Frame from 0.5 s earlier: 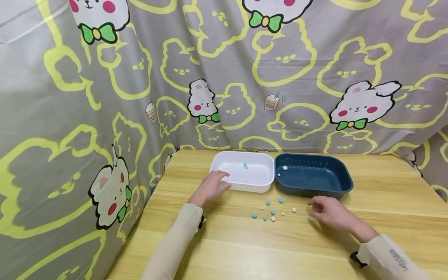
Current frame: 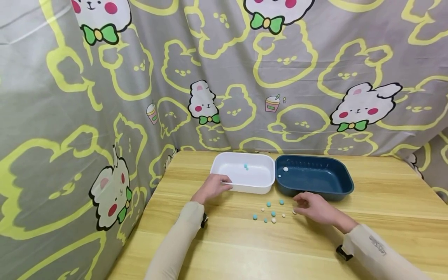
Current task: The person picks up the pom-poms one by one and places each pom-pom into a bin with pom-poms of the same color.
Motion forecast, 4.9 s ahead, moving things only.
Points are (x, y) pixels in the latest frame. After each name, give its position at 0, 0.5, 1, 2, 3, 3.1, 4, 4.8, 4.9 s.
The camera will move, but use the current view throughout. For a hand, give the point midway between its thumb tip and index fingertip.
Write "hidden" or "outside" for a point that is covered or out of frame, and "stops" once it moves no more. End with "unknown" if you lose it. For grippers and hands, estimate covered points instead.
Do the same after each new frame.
blue pom-pom: (281, 202) (281, 202) (281, 203) (281, 202) (283, 201) (283, 200) (276, 184) (265, 176) (265, 176)
right hand: (294, 207) (287, 202) (284, 202) (282, 205) (284, 204) (284, 203) (276, 187) (266, 179) (265, 178)

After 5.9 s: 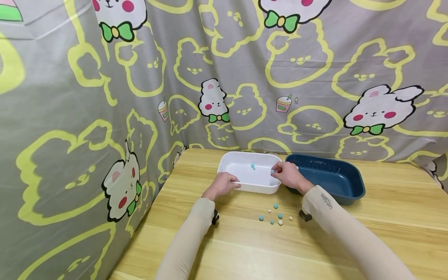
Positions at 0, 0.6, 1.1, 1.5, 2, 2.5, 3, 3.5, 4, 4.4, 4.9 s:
right hand: (273, 174) (273, 171) (273, 170) (272, 169) (272, 168) (272, 167) (272, 166) (272, 168) (277, 179) (280, 192) (280, 204)

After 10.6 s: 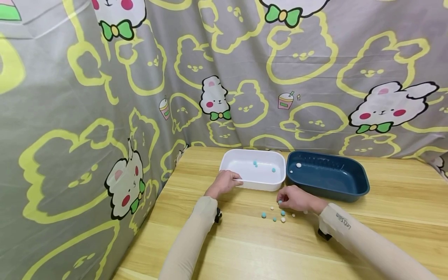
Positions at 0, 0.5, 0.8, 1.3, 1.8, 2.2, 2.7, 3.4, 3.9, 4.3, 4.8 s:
blue pom-pom: (280, 202) (280, 203) (280, 202) (280, 202) (279, 197) (279, 189) (274, 177) (271, 171) (271, 181) stops
right hand: (280, 206) (280, 206) (280, 206) (280, 205) (280, 200) (279, 192) (273, 179) (271, 173) (271, 175) (277, 192) (282, 212)

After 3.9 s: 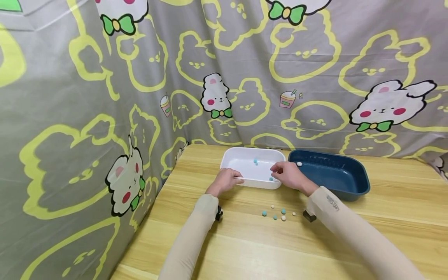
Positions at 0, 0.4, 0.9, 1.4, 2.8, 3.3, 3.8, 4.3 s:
right hand: (273, 174) (278, 190) (283, 210) (284, 214) (284, 214) (283, 213) (282, 210) (281, 208)

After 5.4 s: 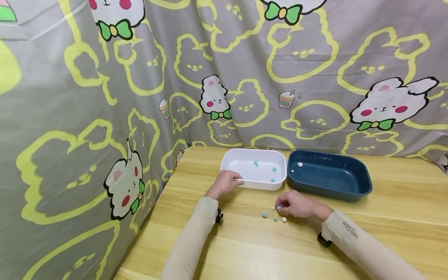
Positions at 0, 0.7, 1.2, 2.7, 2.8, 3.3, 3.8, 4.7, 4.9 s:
blue pom-pom: (279, 208) (275, 206) (272, 196) (260, 165) stops
small blue pom-pom: (276, 219) (276, 219) (276, 219) (276, 219) (276, 219) (276, 219) (275, 218) (273, 212) (273, 206)
right hand: (279, 211) (277, 211) (273, 198) (273, 170) (274, 172) (277, 210) (276, 226) (274, 214) (274, 208)

